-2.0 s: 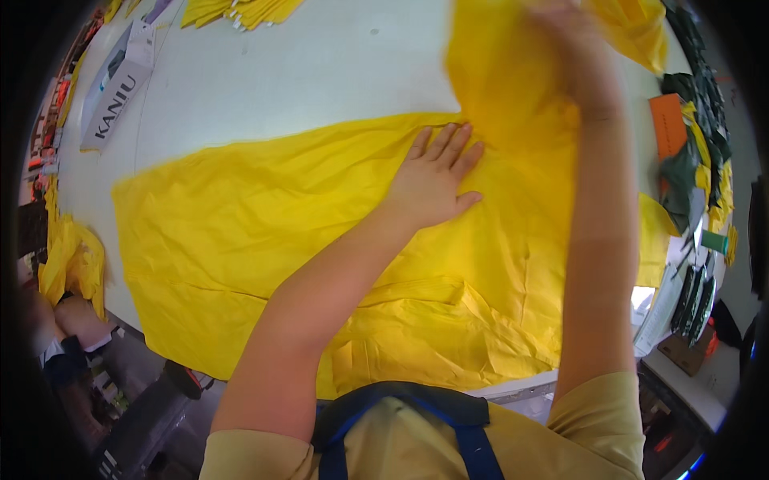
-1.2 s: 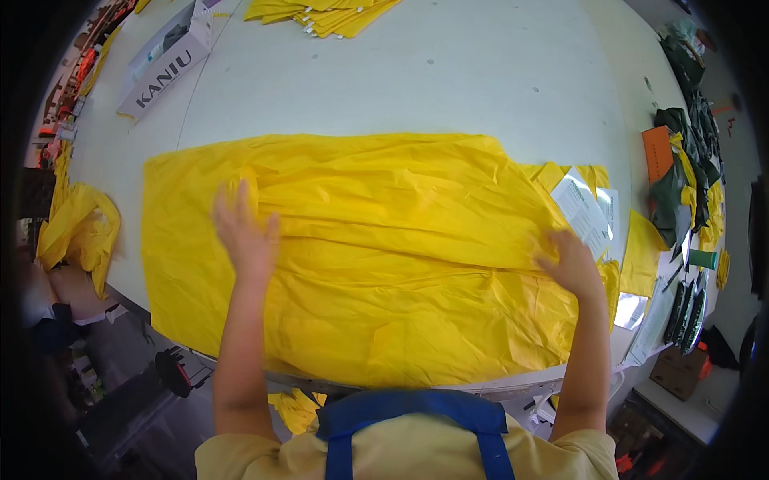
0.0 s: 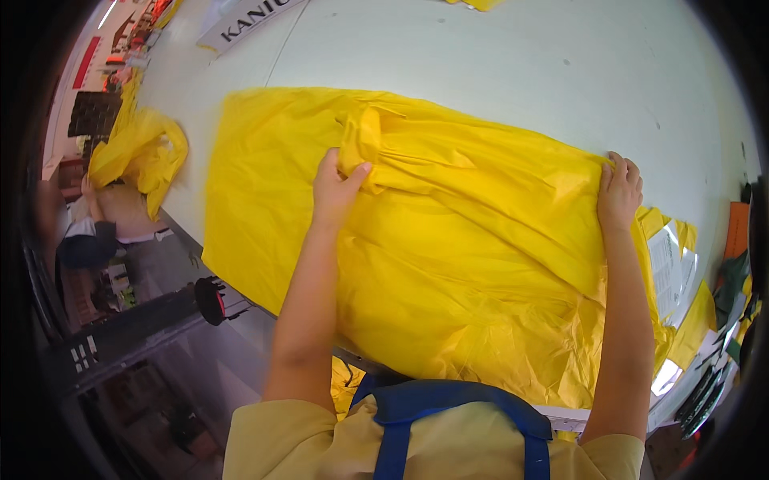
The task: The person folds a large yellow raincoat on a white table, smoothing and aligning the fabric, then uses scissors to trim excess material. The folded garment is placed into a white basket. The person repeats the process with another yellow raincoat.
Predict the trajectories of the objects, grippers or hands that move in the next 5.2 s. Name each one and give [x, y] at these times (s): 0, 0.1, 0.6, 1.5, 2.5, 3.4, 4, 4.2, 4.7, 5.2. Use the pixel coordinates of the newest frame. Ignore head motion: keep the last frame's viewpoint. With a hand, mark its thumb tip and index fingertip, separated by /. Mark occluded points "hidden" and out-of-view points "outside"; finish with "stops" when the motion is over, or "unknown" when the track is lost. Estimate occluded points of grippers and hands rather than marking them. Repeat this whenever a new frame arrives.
yellow raincoat: [415, 240] [406, 239] [391, 265] [445, 258] [411, 230] [435, 227] [376, 301] [408, 310] [475, 325] [445, 303]
left hand: [354, 164]/[340, 154] [369, 180]/[355, 169] [457, 336]/[465, 255] [341, 172]/[349, 160] [307, 137]/[318, 139] [361, 107]/[371, 84] [284, 304]/[282, 302] [313, 318]/[311, 301] [359, 299]/[357, 269] [366, 298]/[363, 268]
right hand: [603, 167]/[612, 154] [585, 174]/[596, 153] [506, 336]/[508, 273] [582, 216]/[610, 186] [588, 183]/[603, 158] [616, 176]/[612, 154] [536, 414]/[536, 407] [523, 407]/[523, 399] [652, 331]/[658, 321] [586, 333]/[609, 299]

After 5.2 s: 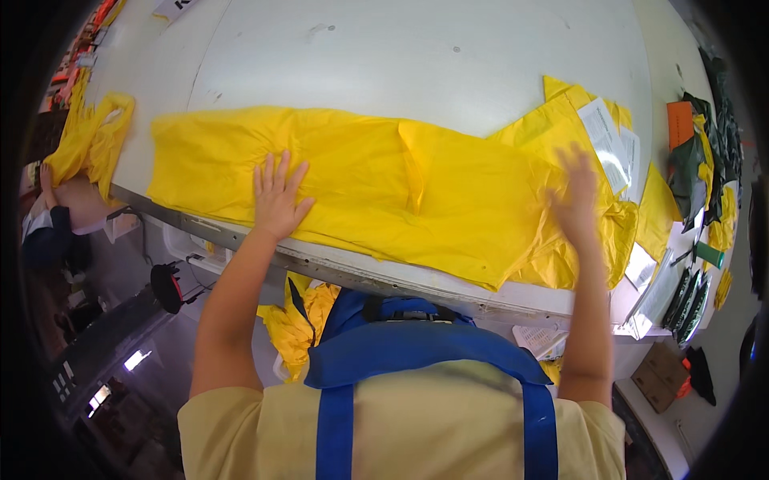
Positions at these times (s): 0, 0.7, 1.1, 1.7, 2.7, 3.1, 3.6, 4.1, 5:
yellow raincoat: [390, 192] [326, 177] [324, 187] [549, 211] [543, 230] [551, 242] [518, 222] [543, 233] [533, 235]
left hand: [311, 198]/[305, 163] [202, 182]/[207, 177] [113, 148]/[101, 103] [548, 302]/[579, 291] [410, 171]/[412, 127] [416, 164]/[410, 148] [518, 154]/[507, 142] [613, 180]/[613, 169] [590, 194]/[593, 189]
right hand: [541, 197]/[553, 155] [368, 266]/[404, 207] [368, 247]/[387, 204] [363, 243]/[366, 217] [617, 281]/[619, 273] [633, 287]/[641, 286] [596, 271]/[599, 264] [598, 278]/[591, 255] [574, 266]/[572, 251]

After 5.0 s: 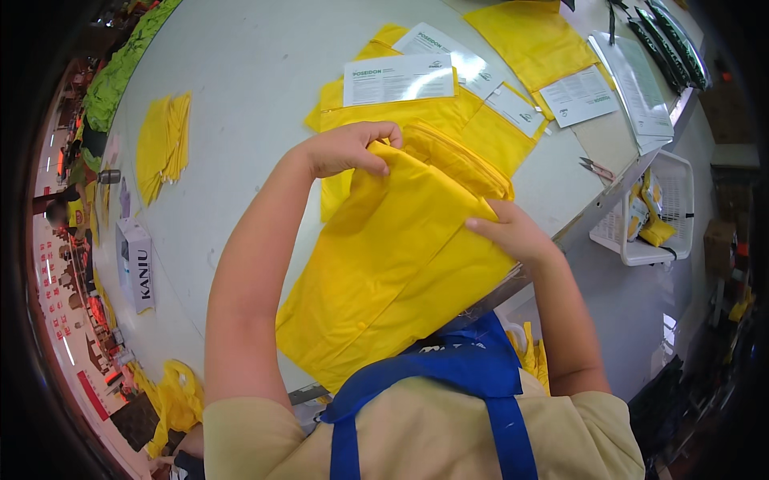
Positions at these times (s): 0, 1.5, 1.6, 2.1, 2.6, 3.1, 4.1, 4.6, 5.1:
yellow raincoat: [390, 258] [376, 274] [373, 275] [383, 253] [380, 258] [353, 296] [447, 219] [361, 263] [347, 284]
left hand: [390, 169]/[401, 151] [351, 358]/[327, 353] [355, 359]/[331, 359] [337, 332]/[298, 313] [344, 294]/[313, 275] [304, 366]/[292, 342] [409, 270]/[393, 248] [310, 337]/[349, 286] [356, 338]/[350, 311]
right hand: [469, 221]/[467, 201] [469, 130]/[471, 116] [466, 119]/[476, 110] [482, 114]/[472, 97] [438, 158]/[427, 129] [360, 281]/[356, 248] [498, 143]/[490, 146] [433, 268]/[437, 243] [397, 220]/[405, 190]

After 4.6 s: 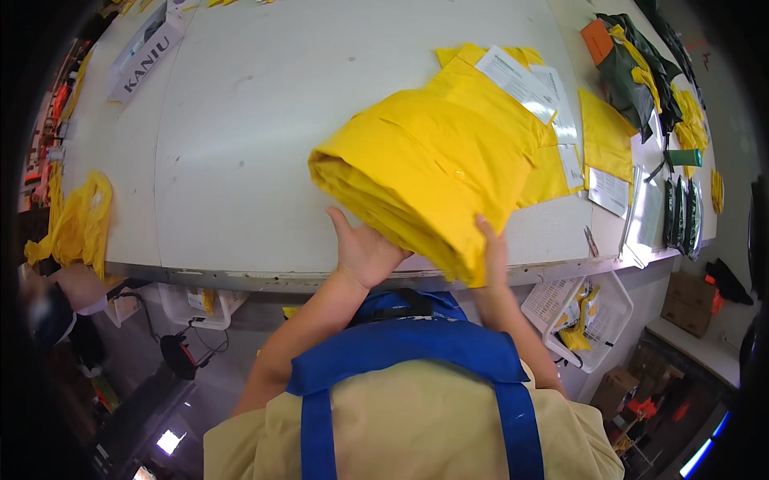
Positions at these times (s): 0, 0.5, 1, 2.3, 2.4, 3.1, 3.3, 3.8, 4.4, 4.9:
yellow raincoat: [427, 174] [383, 186] [378, 208] [403, 260] [413, 252] [511, 215] [484, 215] [397, 269] [429, 232] [434, 218]
yellow pouch with label: [499, 102] [499, 102] [499, 102] [499, 102] [499, 102] [371, 159] [345, 173] [331, 170] [353, 157] [390, 131]
left hand: [329, 206]/[399, 185] [352, 242]/[353, 216] [351, 248]/[340, 220] [381, 206]/[391, 189] [401, 183]/[409, 169] [339, 172]/[339, 157] [377, 226]/[374, 200] [335, 210]/[345, 195] [348, 216]/[348, 207] [362, 207]/[358, 187]
right hand: [477, 217]/[479, 205] [483, 163]/[483, 152] [428, 213]/[419, 191] [455, 310]/[451, 252] [467, 308]/[467, 253] [529, 261]/[527, 229] [504, 257]/[503, 225] [461, 292]/[444, 249] [456, 257]/[465, 221] [453, 245]/[455, 219]

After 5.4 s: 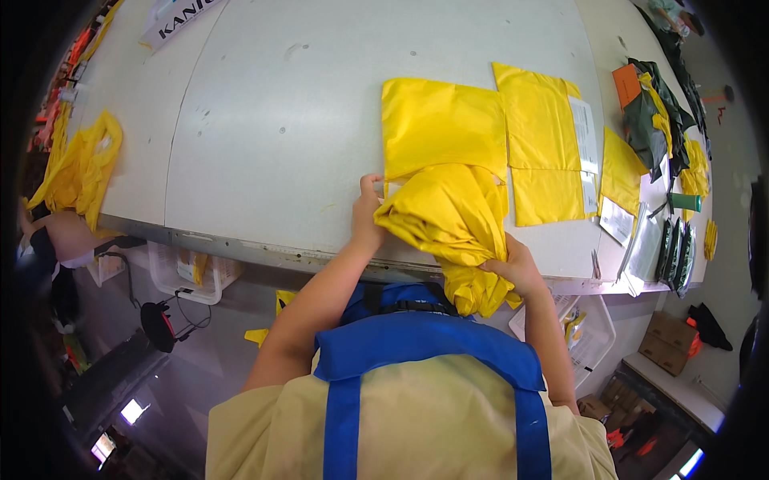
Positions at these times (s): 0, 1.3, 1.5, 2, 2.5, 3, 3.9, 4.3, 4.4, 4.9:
yellow raincoat: [457, 228] [502, 240] [458, 239] [492, 223] [470, 241] [487, 234] [483, 238] [473, 244] [465, 246] [457, 247]
yellow pouch with label: [442, 132] [439, 138] [446, 135] [473, 139] [436, 148] [513, 145] [516, 168] [500, 165] [491, 167] [474, 170]
left hand: [399, 197]/[380, 180] [412, 177]/[433, 165] [417, 166]/[441, 157] [446, 212]/[445, 205] [488, 192]/[491, 185] [423, 222]/[417, 171] [439, 226]/[446, 205] [440, 254]/[446, 219] [441, 227]/[445, 204] [434, 242]/[436, 184]
right hand: [485, 266]/[483, 233] [523, 287]/[526, 258] [504, 278]/[502, 244] [500, 247]/[513, 225] [472, 254]/[490, 218] [512, 218]/[510, 204] [514, 216]/[506, 204] [499, 215]/[498, 205] [490, 216]/[493, 206] [473, 213]/[486, 203]

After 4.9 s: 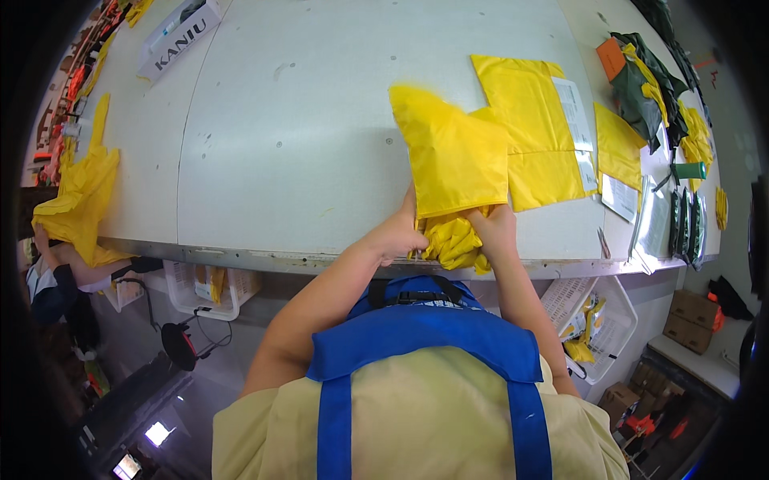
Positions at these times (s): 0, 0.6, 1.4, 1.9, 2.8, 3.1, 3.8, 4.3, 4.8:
yellow raincoat: [454, 238] [435, 233] [435, 241] [430, 241] hidden hidden hidden [413, 251] [430, 273]
yellow pouch with label: [457, 158] [428, 155] [430, 158] [423, 163] [424, 169] [435, 157] [430, 154] [423, 174] [423, 201]
left hand: [429, 234]/[426, 178] [433, 223]/[418, 183] [417, 230]/[410, 183] [416, 233]/[403, 196] [491, 217]/[492, 215] [416, 216]/[393, 174] [405, 234]/[392, 189] [396, 249]/[403, 222] [387, 274]/[378, 246]
right hand: [465, 202]/[478, 192] [463, 204]/[465, 191] [430, 193]/[433, 163] [397, 176]/[405, 147] unknown

